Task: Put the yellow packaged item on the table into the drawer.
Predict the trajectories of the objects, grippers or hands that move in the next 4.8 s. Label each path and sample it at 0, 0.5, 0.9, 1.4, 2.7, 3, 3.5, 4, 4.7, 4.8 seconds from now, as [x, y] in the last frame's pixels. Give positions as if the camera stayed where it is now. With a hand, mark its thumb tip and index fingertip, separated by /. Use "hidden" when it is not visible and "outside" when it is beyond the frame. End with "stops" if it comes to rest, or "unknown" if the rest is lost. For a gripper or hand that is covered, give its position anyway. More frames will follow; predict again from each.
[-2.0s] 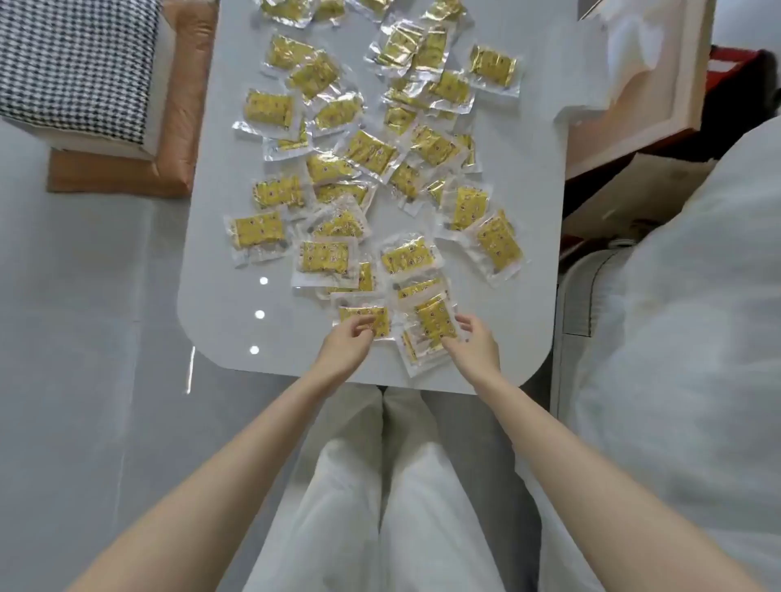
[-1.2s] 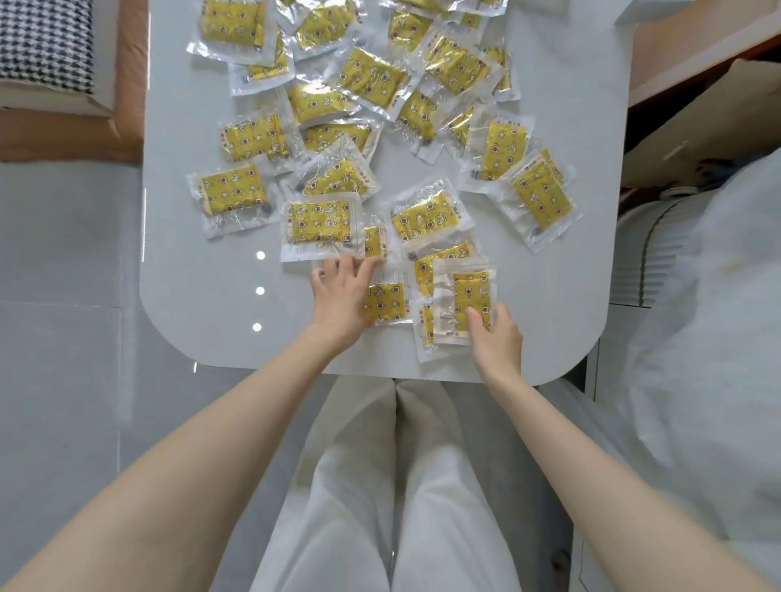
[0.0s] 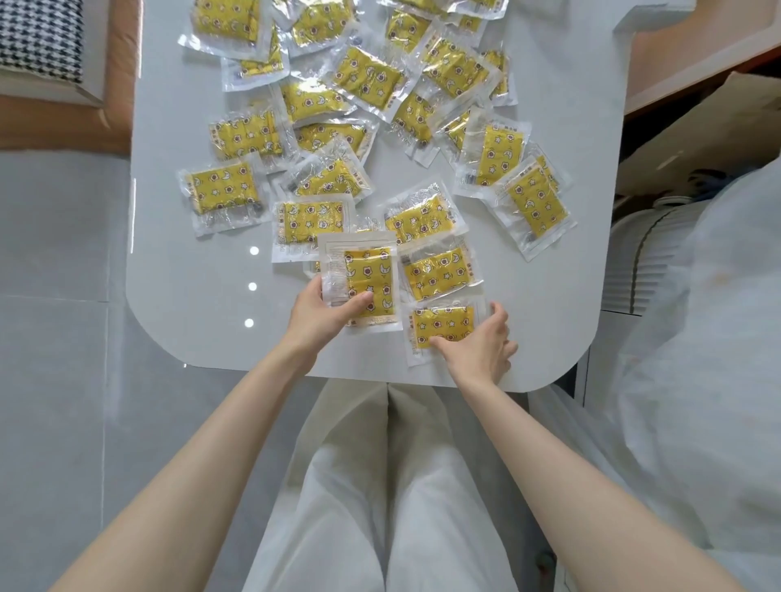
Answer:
small stack of yellow packets: [364, 282] [328, 296] [139, 339] outside outside outside outside outside outside outside
yellow packet in clear wrapper: [442, 325] [435, 323] [338, 326] outside outside outside [153, 14] [142, 8] outside outside
left hand: [371, 292]/[355, 272] [335, 307]/[318, 283] [143, 370]/[133, 317] outside outside outside outside outside outside outside
right hand: [432, 334]/[493, 306] [436, 332]/[452, 331] [357, 331]/[374, 308] outside outside outside outside/[179, 11] [146, 15]/[158, 14] outside outside

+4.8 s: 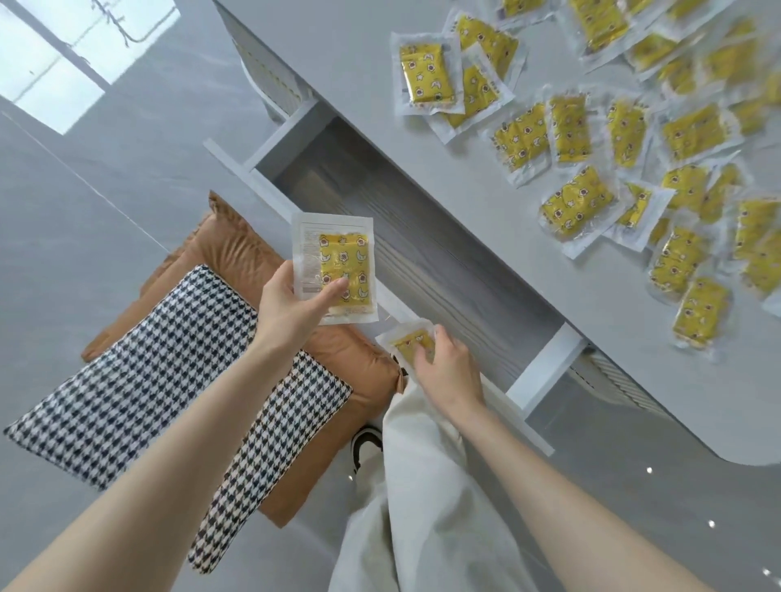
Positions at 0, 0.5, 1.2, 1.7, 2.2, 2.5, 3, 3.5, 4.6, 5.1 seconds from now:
small stack of yellow packets: [340, 269] [418, 278] [463, 324] [472, 317] [498, 313] [495, 307] [493, 305] [495, 307] [508, 320] [508, 320]
yellow packet in clear wrapper: [411, 344] [493, 353] [504, 345] [511, 343] [534, 333] [532, 331] [530, 333] [532, 332] outside hidden
white drawer with wood-grain bottom: [397, 275] [417, 275] stops
left hand: [347, 279]/[329, 261] [421, 283]/[400, 256] [442, 328]/[441, 279] [447, 341]/[463, 283] [472, 330]/[482, 284] [452, 317]/[465, 282] [455, 304]/[467, 282] [463, 313]/[472, 280] outside outside
right hand: [419, 341]/[426, 337] [503, 342]/[494, 345] [507, 363]/[515, 319] [491, 365]/[506, 315] [482, 340]/[520, 301] [489, 340]/[497, 296] [471, 333]/[496, 288] [507, 359]/[528, 320] outside outside

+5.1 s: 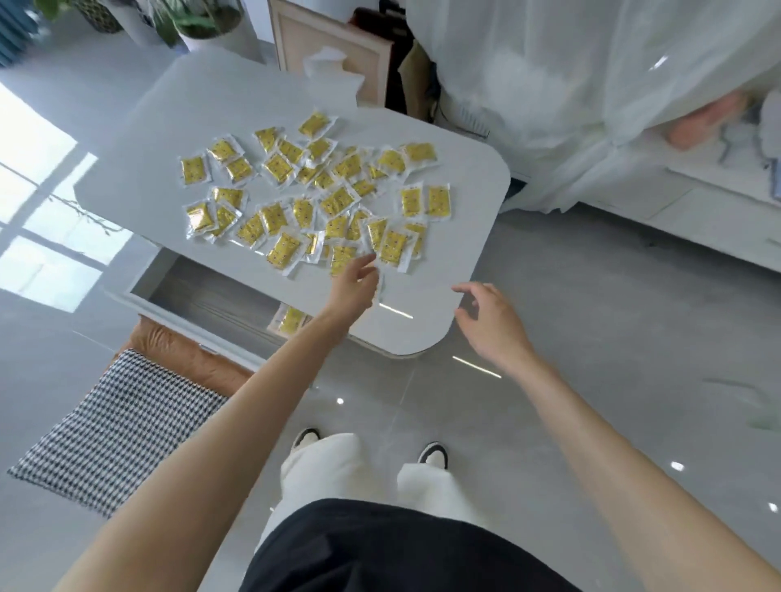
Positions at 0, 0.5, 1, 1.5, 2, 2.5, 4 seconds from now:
small stack of yellow packets: [411, 201] [411, 201] [411, 201] [411, 201] [411, 198] [414, 198] [439, 189]
yellow packet in clear wrapper: [419, 154] [419, 154] [419, 154] [419, 154] [419, 154] [419, 154] [460, 149]
left hand: [374, 272]/[374, 253] [429, 200]/[426, 194] [438, 169]/[428, 170] [439, 182]/[425, 184] [412, 195]/[395, 198] [417, 193]/[412, 199] [448, 171]/[441, 181]
right hand: [461, 306]/[453, 286] [523, 203]/[510, 189] [502, 150]/[492, 147] [463, 143]/[456, 139] [442, 202]/[435, 184] [444, 167]/[442, 166] [453, 144]/[451, 147]

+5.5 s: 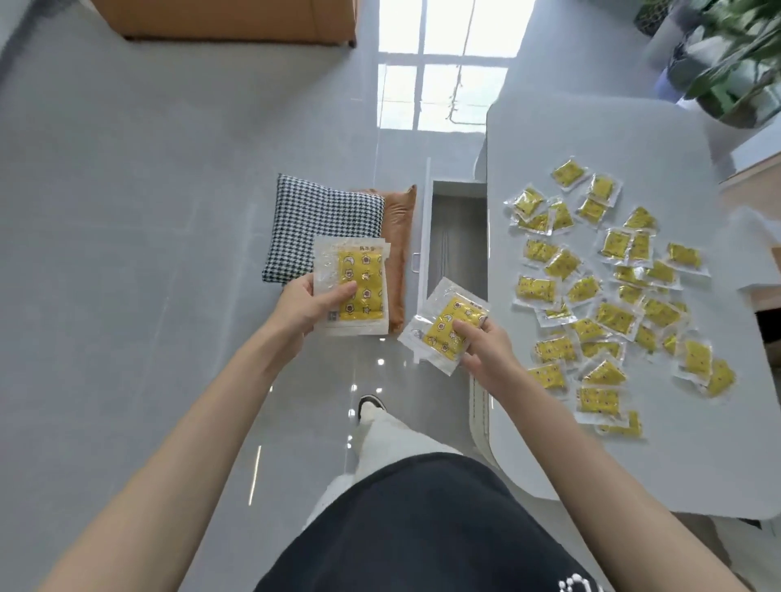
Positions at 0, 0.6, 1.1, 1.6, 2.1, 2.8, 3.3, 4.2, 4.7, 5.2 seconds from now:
small stack of yellow packets: [358, 286] [382, 192] [434, 243] [457, 285] [462, 289] [468, 294] [468, 294] [469, 286] stops
yellow packet in clear wrapper: [450, 326] [434, 274] [436, 316] [463, 322] stops
left hand: [357, 287]/[354, 278] [380, 190]/[380, 193] [436, 241]/[432, 241] [461, 284]/[462, 272] [458, 285]/[471, 266] [451, 284]/[464, 273] [457, 295]/[471, 280] [461, 304]/[471, 293] [455, 303]/[476, 298] [455, 270]/[471, 272]
right hand: [454, 324]/[452, 314] [425, 275]/[436, 268] [431, 307]/[439, 321] [456, 314]/[470, 329] [455, 317]/[478, 323] [448, 313]/[468, 307] [462, 309]/[469, 324] [458, 327]/[453, 330] [449, 331]/[449, 333] [455, 317]/[461, 316]

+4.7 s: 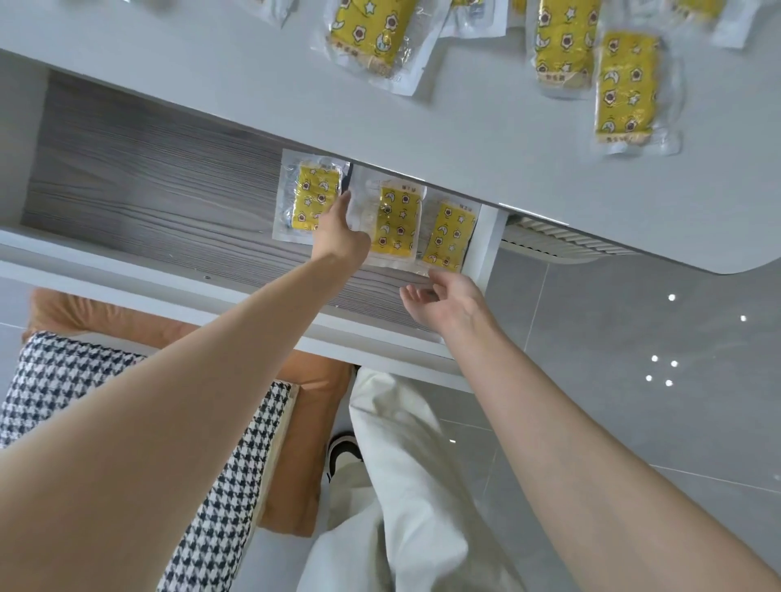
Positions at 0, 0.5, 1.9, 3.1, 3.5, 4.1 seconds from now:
left hand: [353, 242]/[346, 188] [305, 281]/[318, 207] unknown
right hand: [419, 273]/[421, 274] [491, 317]/[489, 294] unknown

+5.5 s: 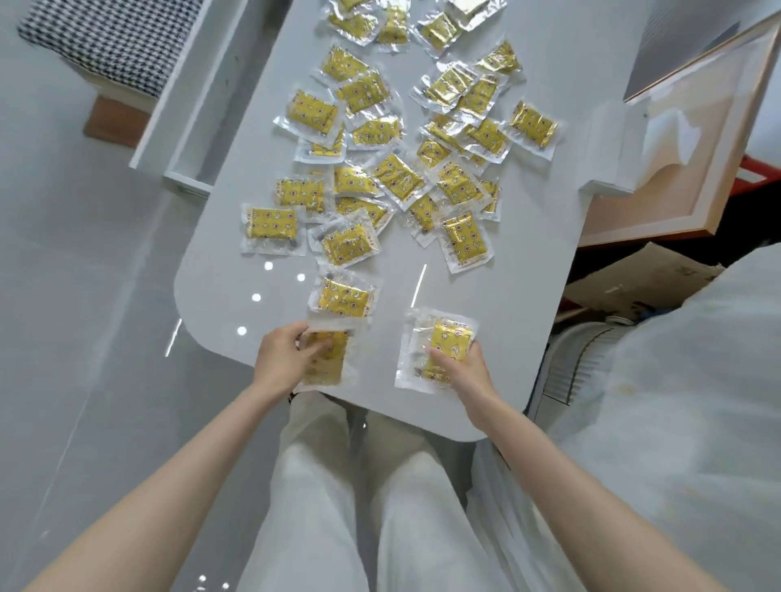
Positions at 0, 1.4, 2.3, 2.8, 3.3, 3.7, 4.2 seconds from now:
pair of yellow packets: [444, 350] outside outside [77, 47] [234, 116] [277, 139] [273, 122]
yellow packet in clear wrapper: [323, 356] outside outside outside outside [272, 58] [281, 61]
left hand: [330, 340]/[323, 348] outside outside outside outside [273, 56]/[288, 64] [266, 62]/[294, 61]
right hand: [432, 347]/[446, 337] outside outside outside/[42, 2] [216, 82]/[227, 103] [264, 111]/[272, 125] [246, 106]/[268, 110]

